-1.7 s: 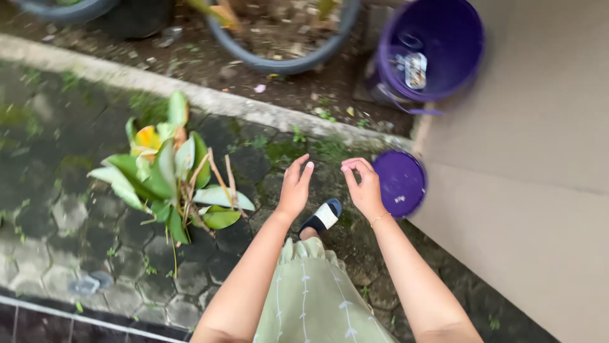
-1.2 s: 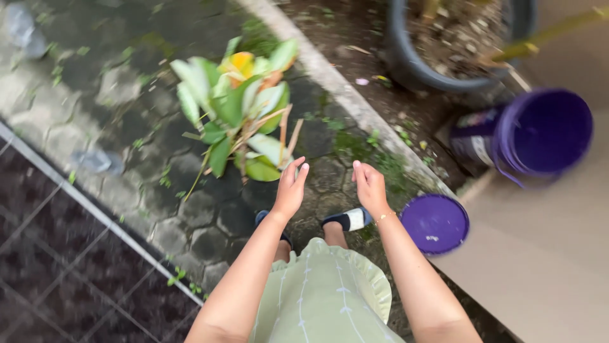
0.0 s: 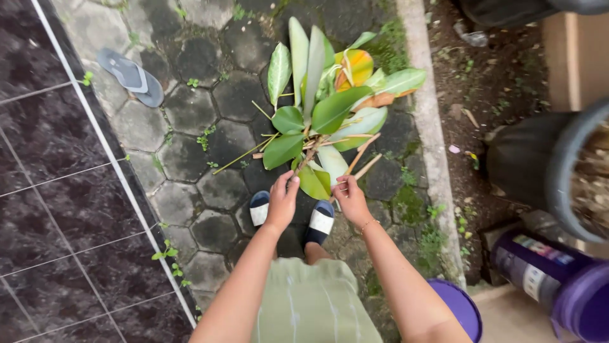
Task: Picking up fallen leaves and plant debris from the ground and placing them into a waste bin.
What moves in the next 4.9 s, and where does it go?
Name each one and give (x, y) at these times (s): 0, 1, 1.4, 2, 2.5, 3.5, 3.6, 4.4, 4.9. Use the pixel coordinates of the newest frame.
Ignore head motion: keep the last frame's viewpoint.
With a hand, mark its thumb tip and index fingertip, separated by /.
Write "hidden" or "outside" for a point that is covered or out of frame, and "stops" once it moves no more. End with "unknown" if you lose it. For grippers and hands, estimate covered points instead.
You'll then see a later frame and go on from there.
bunch of large green and pale leaves: (319, 102) (330, 108) (343, 107) (420, 120) outside outside outside outside outside
left hand: (296, 180)/(292, 173) (305, 143)/(302, 139) (309, 142)/(304, 136) (348, 183)/(323, 142) (354, 205)/(354, 177) outside outside outside outside
right hand: (334, 189)/(338, 181) (327, 110)/(349, 106) (348, 111)/(357, 107) (378, 141)/(389, 137) (391, 191)/(409, 179) outside outside outside outside

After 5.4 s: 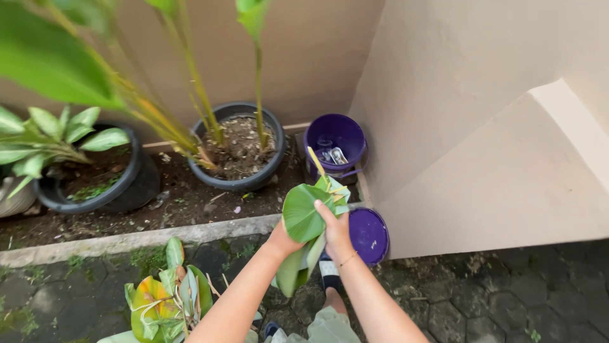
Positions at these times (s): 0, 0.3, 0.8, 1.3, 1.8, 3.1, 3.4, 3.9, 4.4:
bunch of large green and pale leaves: (309, 224) (352, 211) (366, 185) (348, 135) stops
left hand: (317, 226)/(318, 204) (342, 194)/(339, 177) (329, 156)/(325, 174) (328, 152)/(329, 156) (339, 156)/(335, 149) outside/(178, 333) outside outside (224, 331)/(216, 332)
right hand: (318, 203)/(323, 191) (370, 178)/(375, 172) (382, 148)/(377, 151) (378, 104)/(379, 124) (368, 137)/(371, 136) outside (194, 312)/(201, 315) (216, 293)/(208, 284) (255, 289)/(252, 285)

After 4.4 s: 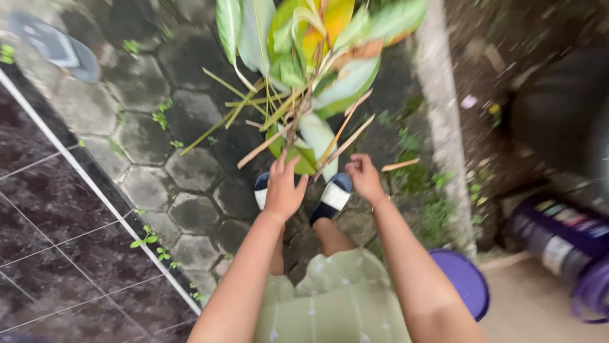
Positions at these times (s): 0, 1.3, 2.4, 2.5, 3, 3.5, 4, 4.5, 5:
woody stalk bundle with wilted leaves: (314, 91) (312, 103) (360, 111) (379, 113) (517, 226) outside outside outside outside
left hand: (306, 177)/(298, 158) (298, 125)/(295, 123) (317, 175)/(314, 167) (323, 190)/(320, 181) outside outside outside outside outside
right hand: (350, 167)/(353, 157) (310, 121)/(320, 116) (332, 171)/(333, 173) (340, 184)/(340, 183) (385, 279)/(381, 274) outside outside outside outside

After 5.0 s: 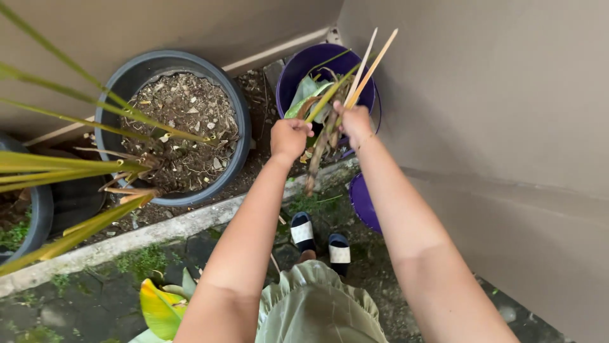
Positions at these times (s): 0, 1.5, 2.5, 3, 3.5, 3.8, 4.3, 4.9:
woody stalk bundle with wilted leaves: (324, 112) (319, 93) (301, 110) stops
bunch of thin dry tan sticks: (257, 223) (257, 223) (257, 223) (257, 223) (257, 223) (257, 223) (257, 223) (250, 211)
left hand: (310, 126)/(310, 128) (316, 91)/(298, 85) (192, 316)/(218, 283) (196, 336)/(188, 325) (229, 297)/(226, 291) (243, 278)/(244, 274) (244, 261)/(244, 259) (245, 259)/(246, 258)
right hand: (335, 102)/(335, 113) (357, 124)/(362, 108) (212, 290)/(210, 274) outside/(202, 330) (252, 278)/(249, 273) (272, 232)/(272, 233) (275, 192)/(276, 189) (259, 201)/(265, 201)

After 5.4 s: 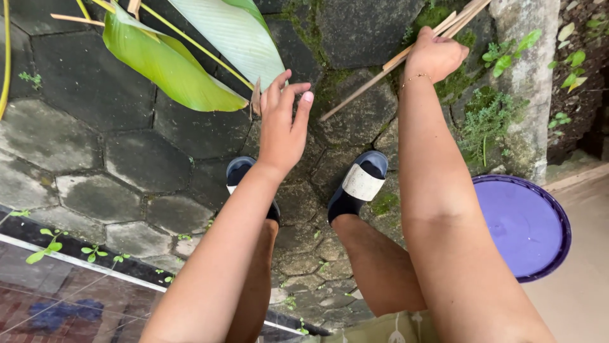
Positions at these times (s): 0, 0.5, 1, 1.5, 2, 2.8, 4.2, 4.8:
bunch of thin dry tan sticks: (428, 43) (539, 122) outside outside outside outside hidden hidden
left hand: (308, 95)/(305, 88) (368, 152)/(365, 133) outside outside unknown
right hand: (426, 31)/(430, 45) (461, 143)/(471, 151) outside outside outside unknown

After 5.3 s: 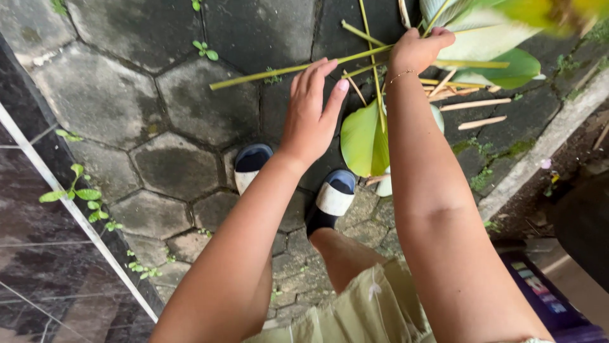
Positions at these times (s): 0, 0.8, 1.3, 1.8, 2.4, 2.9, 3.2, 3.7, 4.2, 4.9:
bunch of long-stemmed yellow and green leaves: (504, 19) hidden hidden hidden hidden hidden hidden hidden hidden outside
left hand: (344, 84)/(334, 62) (414, 301)/(379, 190) unknown
right hand: (413, 32)/(440, 28) outside unknown

